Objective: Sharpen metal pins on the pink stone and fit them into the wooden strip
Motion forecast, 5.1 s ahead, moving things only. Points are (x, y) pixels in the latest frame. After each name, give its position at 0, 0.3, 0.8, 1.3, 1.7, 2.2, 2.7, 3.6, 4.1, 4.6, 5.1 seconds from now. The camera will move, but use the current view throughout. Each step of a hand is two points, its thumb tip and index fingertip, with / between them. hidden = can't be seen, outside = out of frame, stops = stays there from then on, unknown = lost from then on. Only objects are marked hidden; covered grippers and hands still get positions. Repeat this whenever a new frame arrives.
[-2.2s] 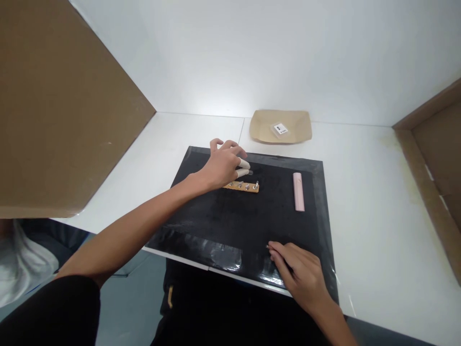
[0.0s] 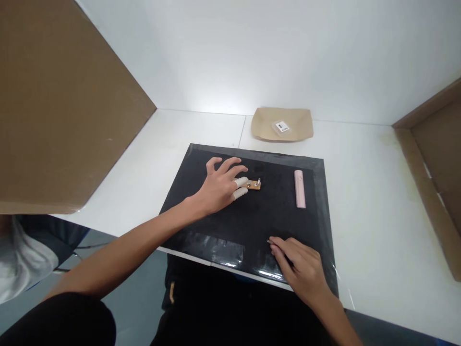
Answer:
left hand: (245, 185)/(245, 184) (252, 187)/(247, 183) (251, 182)/(247, 184) (248, 187)/(249, 183) (248, 183)/(251, 184) (249, 184)/(250, 184) (228, 182)/(232, 185) (250, 181)/(246, 186) (251, 182)/(252, 182) (251, 181)/(252, 181) (248, 181)/(247, 186)

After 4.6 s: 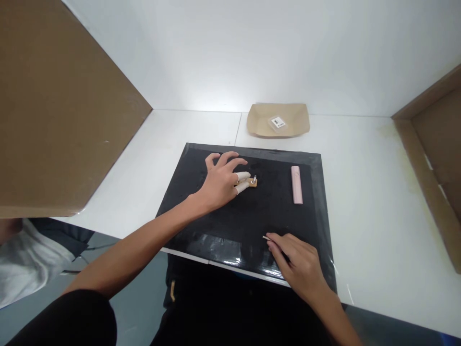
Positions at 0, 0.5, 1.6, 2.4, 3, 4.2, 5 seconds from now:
left hand: (247, 178)/(248, 179) (244, 178)/(243, 183) (242, 179)/(243, 177) (241, 170)/(244, 166) (239, 181)/(245, 179) (231, 178)/(239, 182) (241, 183)/(242, 183)

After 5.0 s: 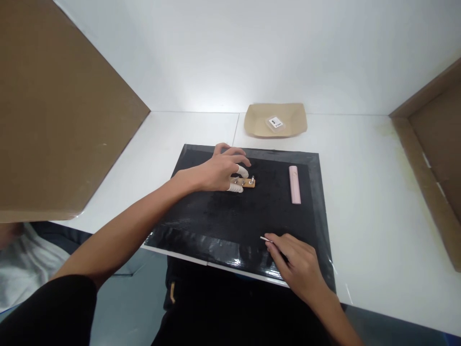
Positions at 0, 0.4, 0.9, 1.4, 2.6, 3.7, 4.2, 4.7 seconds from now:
left hand: (239, 184)/(240, 184) (245, 191)/(249, 182) (242, 189)/(248, 179) (242, 193)/(240, 184) (241, 190)/(239, 188) (232, 186)/(239, 192) (240, 187)/(242, 184) (238, 188)/(237, 182)

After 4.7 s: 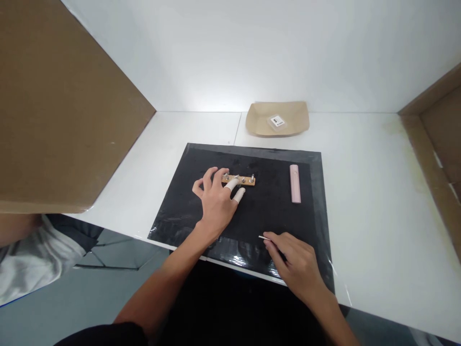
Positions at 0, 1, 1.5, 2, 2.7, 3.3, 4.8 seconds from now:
left hand: (238, 186)/(237, 180) (227, 177)/(224, 176) unknown

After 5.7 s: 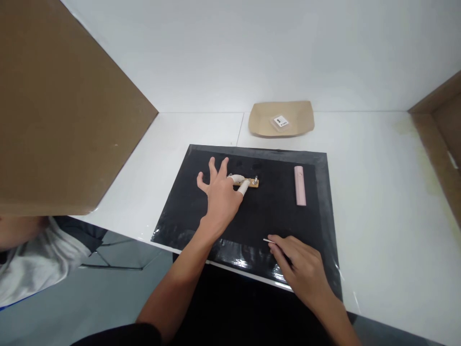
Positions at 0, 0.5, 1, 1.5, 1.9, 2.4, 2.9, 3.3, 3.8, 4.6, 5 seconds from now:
left hand: (243, 182)/(242, 182) (240, 181)/(243, 175) (242, 178)/(243, 177) (241, 179)/(244, 175) (242, 178)/(244, 173) (245, 176)/(244, 168) (242, 174)/(242, 167) (242, 178)/(241, 167) (245, 179)/(242, 168) (245, 179)/(243, 167) (248, 178)/(246, 166)

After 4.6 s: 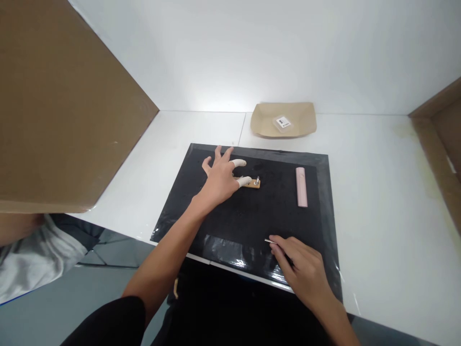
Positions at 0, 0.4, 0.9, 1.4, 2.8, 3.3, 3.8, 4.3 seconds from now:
left hand: (247, 179)/(244, 167) (250, 178)/(248, 166) (248, 176)/(246, 166) (248, 184)/(252, 177) (243, 176)/(252, 172) (242, 174)/(253, 172) (243, 175)/(250, 175) (247, 166)/(250, 171)

